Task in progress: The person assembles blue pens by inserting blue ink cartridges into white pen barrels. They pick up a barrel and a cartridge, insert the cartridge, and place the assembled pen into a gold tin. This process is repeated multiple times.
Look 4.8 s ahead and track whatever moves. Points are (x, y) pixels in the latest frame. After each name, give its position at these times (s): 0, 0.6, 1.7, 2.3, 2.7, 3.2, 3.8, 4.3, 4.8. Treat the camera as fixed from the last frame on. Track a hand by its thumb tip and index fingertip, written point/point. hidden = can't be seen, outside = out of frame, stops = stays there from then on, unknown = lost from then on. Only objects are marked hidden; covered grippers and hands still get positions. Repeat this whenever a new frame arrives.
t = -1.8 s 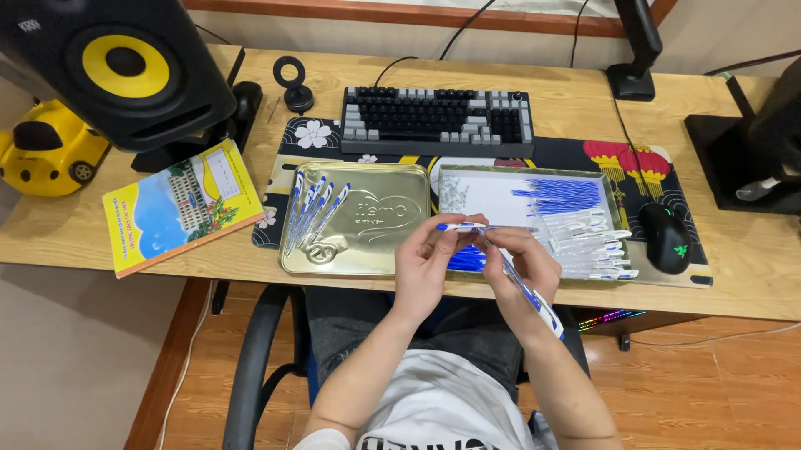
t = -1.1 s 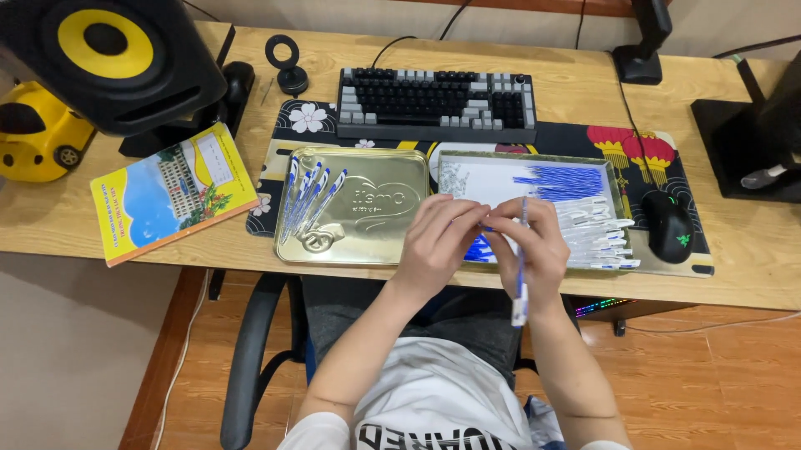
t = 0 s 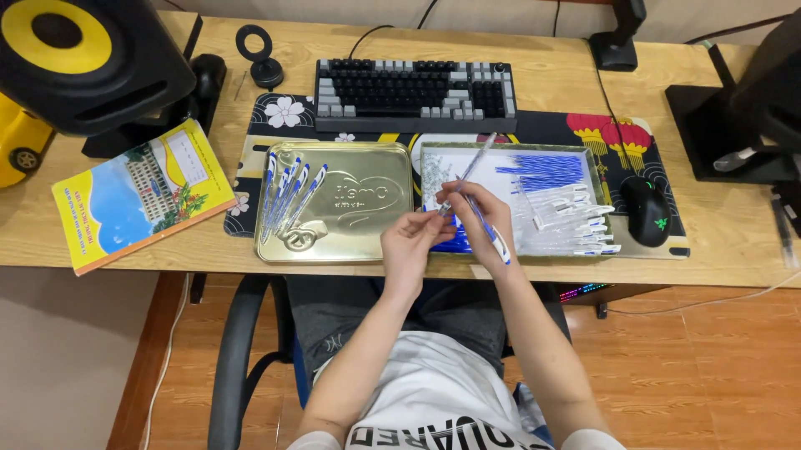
blue and white pen: (488, 229) (522, 159) (666, 263) (645, 264) (616, 262) (600, 277) (529, 289) (492, 286) (498, 284)
clear and white pen barrel: (468, 172) (506, 124) (627, 202) (603, 234) (587, 213) hidden hidden hidden hidden
clear and white pen barrel: (307, 199) (307, 199) (307, 199) (307, 199) (307, 199) (309, 203) (423, 207) (438, 226) (449, 225)
thin blue ink cartridge: (461, 183) (424, 177) (548, 176) hidden hidden hidden hidden hidden hidden
blue pen plunger: hidden hidden hidden hidden hidden hidden (441, 187) (402, 222) (415, 226)
left hand: (442, 217)/(439, 217) (410, 196)/(413, 189) (523, 189)/(530, 191) (570, 240)/(561, 229) (556, 213)/(556, 217) (335, 186)/(330, 173) (428, 207)/(436, 195) (423, 227)/(422, 211) (436, 226)/(440, 213)
right hand: (447, 194)/(442, 187) (491, 136)/(486, 139) (634, 228)/(635, 218) (625, 242)/(623, 232) (606, 244)/(601, 234) (583, 252)/(575, 238) (477, 242)/(449, 241) (450, 243)/(450, 234) (457, 236)/(454, 229)

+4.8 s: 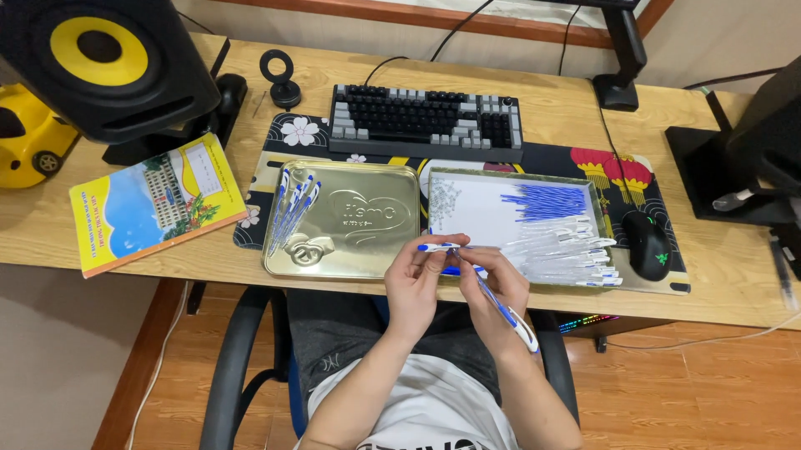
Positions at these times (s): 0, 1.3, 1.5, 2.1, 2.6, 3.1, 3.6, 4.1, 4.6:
blue and white pen: (502, 309) (487, 263) (489, 261) (500, 262) (526, 195) (628, 213) (623, 277) (614, 278) (583, 286)
clear and white pen barrel: (456, 249) (378, 257) (386, 258) (449, 215) (513, 172) (625, 165) (587, 249) hidden hidden
thin blue ink cartridge: hidden hidden hidden (443, 219) (435, 195) (485, 193) (548, 190) hidden hidden
blue pen plunger: (423, 247) (466, 245) (464, 247) hidden hidden hidden hidden hidden hidden
left hand: (444, 249)/(448, 237) (371, 243)/(365, 229) (356, 236)/(353, 234) (412, 239)/(407, 243) (413, 199)/(408, 199) (472, 197)/(454, 203) (530, 193)/(523, 189) (296, 197)/(292, 194) (304, 212)/(300, 212)
right hand: (463, 260)/(460, 252) (469, 253)/(459, 244) (466, 252)/(458, 243) (460, 229)/(453, 221) (497, 174)/(492, 182) (613, 162)/(595, 161) (602, 256)/(596, 250) (591, 263)/(593, 255) (555, 265)/(552, 253)

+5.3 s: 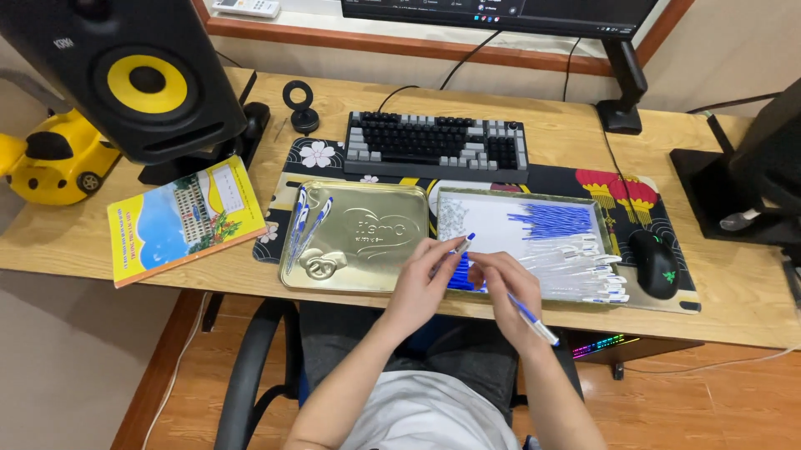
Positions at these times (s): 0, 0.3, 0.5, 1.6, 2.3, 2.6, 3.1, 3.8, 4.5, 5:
blue and white pen: (526, 314) (531, 315) (527, 315) (526, 295) (489, 275) (508, 286) (550, 226) (636, 235) (628, 305) (628, 294)
clear and white pen barrel: (448, 256) (473, 252) (481, 258) (485, 257) (388, 268) (436, 251) (535, 191) (628, 197) (605, 261) hidden
thin blue ink cartridge: hidden hidden hidden hidden hidden (432, 251) (464, 217) (467, 196) hidden hidden
blue pen plunger: (471, 236) (448, 235) (451, 248) (493, 258) (469, 260) hidden hidden hidden hidden hidden
left hand: (457, 257)/(466, 238) (467, 255)/(461, 234) (467, 255)/(466, 241) (483, 255)/(486, 247) (374, 255)/(372, 242) (392, 251)/(390, 250) (432, 234)/(430, 231) (442, 204)/(441, 200) (506, 204)/(502, 194) (354, 212)/(340, 197)
right hand: (489, 266)/(467, 256) (490, 275)/(483, 265) (491, 274)/(495, 257) (489, 256)/(488, 251) (466, 265)/(467, 258) (468, 263)/(465, 257) (525, 190)/(514, 196) (608, 195)/(600, 198) (610, 283)/(610, 283) (605, 277)/(608, 259)

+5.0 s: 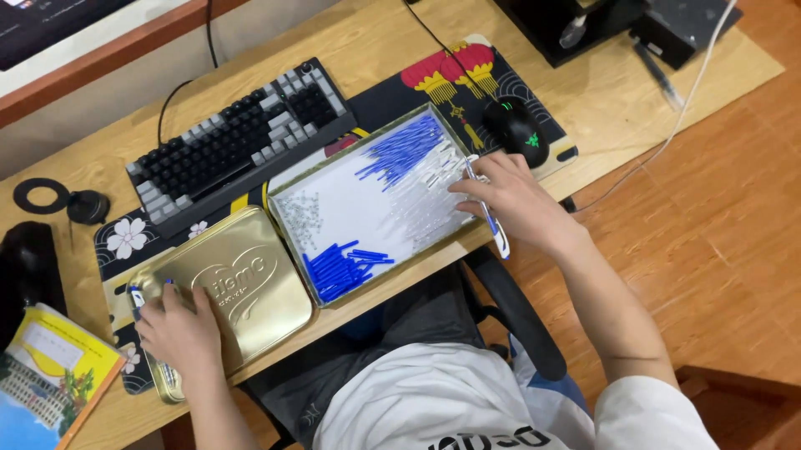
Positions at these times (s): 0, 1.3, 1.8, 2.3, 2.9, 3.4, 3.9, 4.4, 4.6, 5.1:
blue and white pen: (488, 212) (507, 140) (509, 141) (513, 141) (507, 142) (508, 143) (509, 144) (495, 288) (362, 385) (348, 391)
clear and white pen barrel: (175, 325) (188, 384) (235, 371) (233, 368) (247, 369) outside (265, 446) (252, 335) (288, 327) (278, 338)
blue pen plunger: hidden (130, 375) (160, 381) (164, 385) (169, 379) outside outside (191, 366) (230, 358) (231, 378)
black computer mouse: (516, 132) (499, 126) (499, 129) (500, 130) (494, 134) (493, 133) (491, 137) (490, 161) stops
left hand: (196, 288)/(169, 285) (150, 388)/(137, 359) (178, 386)/(179, 367) (183, 377)/(182, 375) (184, 380)/(189, 367) outside outside (208, 362)/(212, 346) (245, 357)/(247, 337) (248, 368)/(247, 350)
right hand: (460, 208)/(452, 188) (485, 146)/(495, 113) (487, 148)/(499, 110) (489, 145)/(503, 116) (484, 146)/(497, 117) (488, 144)/(498, 114) (488, 146)/(490, 120) (493, 266)/(439, 228) (301, 359)/(294, 344) (279, 359)/(274, 358)

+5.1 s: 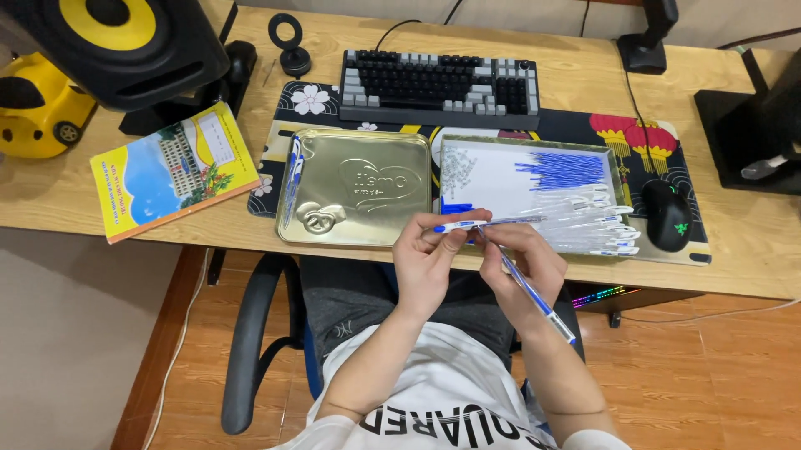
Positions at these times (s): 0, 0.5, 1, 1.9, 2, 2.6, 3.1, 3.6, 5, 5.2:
blue and white pen: (532, 291) (529, 286) (580, 253) (500, 235) (515, 232) (544, 156) (558, 160) (555, 192) (564, 270) (509, 282)
clear and white pen barrel: (491, 224) (435, 237) (426, 219) (432, 205) (462, 194) (519, 135) (551, 116) (570, 167) hidden hidden
clear and white pen barrel: hidden hidden hidden hidden hidden hidden hidden hidden (436, 231) (450, 257)
thin blue ink cartridge: hidden hidden hidden (427, 205) (455, 197) (448, 169) (433, 143) hidden hidden hidden
blue pen plunger: (439, 229) (482, 231) (528, 209) hidden hidden hidden hidden hidden hidden hidden
left hand: (467, 227)/(460, 218) (467, 227)/(459, 219) (433, 219)/(437, 203) (381, 203)/(382, 200) (417, 209)/(417, 207) (435, 177)/(434, 175) (411, 166)/(412, 167) (451, 207)/(453, 199) (428, 248)/(441, 221) (460, 264)/(458, 247)
right hand: (484, 238)/(486, 233) (507, 237)/(491, 225) (542, 191)/(541, 190) (469, 216)/(467, 206) (470, 208)/(466, 197) (515, 129)/(506, 136) (535, 122)/(526, 119) (548, 161)/(543, 157) (518, 235)/(504, 223) (467, 246)/(459, 245)

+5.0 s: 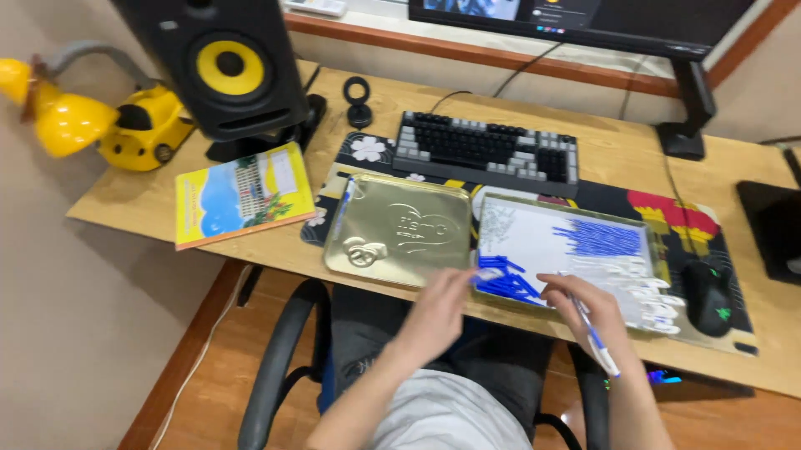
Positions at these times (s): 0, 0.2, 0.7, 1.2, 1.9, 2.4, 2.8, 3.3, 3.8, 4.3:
blue and white pen: (593, 335) (537, 339) (564, 375) (529, 355) (537, 367) (541, 344) (540, 343) (542, 333) (535, 347) (548, 304)
clear and white pen barrel: (471, 280) (482, 306) (476, 293) (492, 300) (493, 301) (480, 296) (479, 296) (478, 292) (488, 301) (441, 304)
blue pen plunger: hidden hidden (484, 281) (471, 304) (469, 307) (454, 292) (455, 299) (459, 296) (506, 297) (521, 271)
left hand: (462, 295)/(477, 271) (492, 313)/(491, 297) (483, 296)/(491, 281) (489, 304)/(483, 300) (489, 306)/(493, 296) (475, 294)/(479, 282) (474, 301)/(477, 289) (473, 294)/(476, 286) (491, 304)/(494, 289) (434, 280)/(437, 267)
right hand: (549, 294)/(536, 282) (499, 298)/(491, 296) (518, 316)/(490, 310) (491, 319)/(496, 309) (498, 317)/(497, 313) (509, 302)/(498, 305) (503, 292)/(492, 304) (502, 292)/(491, 290) (510, 294)/(501, 293) (520, 274)/(518, 269)

